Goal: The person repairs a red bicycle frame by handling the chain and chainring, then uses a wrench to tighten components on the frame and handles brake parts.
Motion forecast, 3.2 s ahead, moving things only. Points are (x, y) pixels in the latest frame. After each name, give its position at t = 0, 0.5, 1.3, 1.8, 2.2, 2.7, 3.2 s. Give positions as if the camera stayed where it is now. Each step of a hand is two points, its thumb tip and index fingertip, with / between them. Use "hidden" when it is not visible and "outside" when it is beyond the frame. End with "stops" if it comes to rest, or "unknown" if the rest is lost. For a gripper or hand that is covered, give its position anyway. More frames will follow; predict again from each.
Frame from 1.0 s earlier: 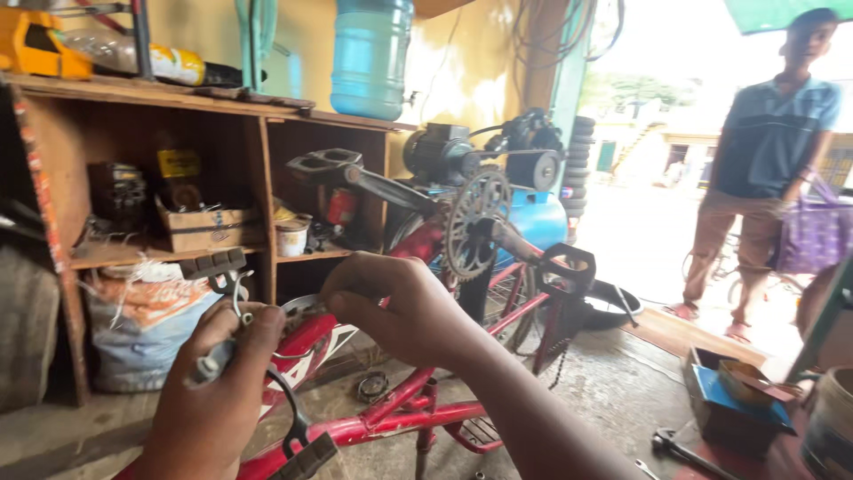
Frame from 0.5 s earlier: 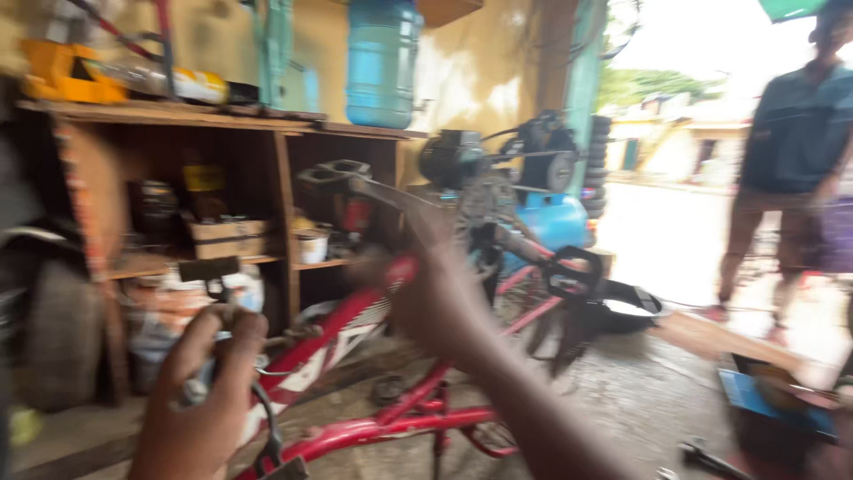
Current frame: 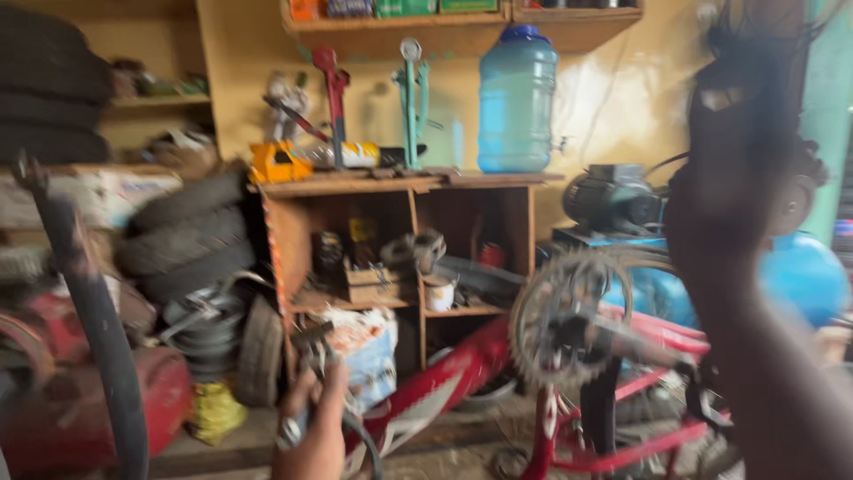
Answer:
bicycle brake caliper with pads: (320, 407) outside hidden hidden hidden hidden hidden
left hand: (329, 356)/(335, 352) outside outside (478, 338)/(470, 344) (496, 351)/(482, 342) unknown
right hand: (650, 145)/(662, 107) (437, 421)/(435, 399) (456, 424)/(445, 394) outside/(493, 444) outside outside outside

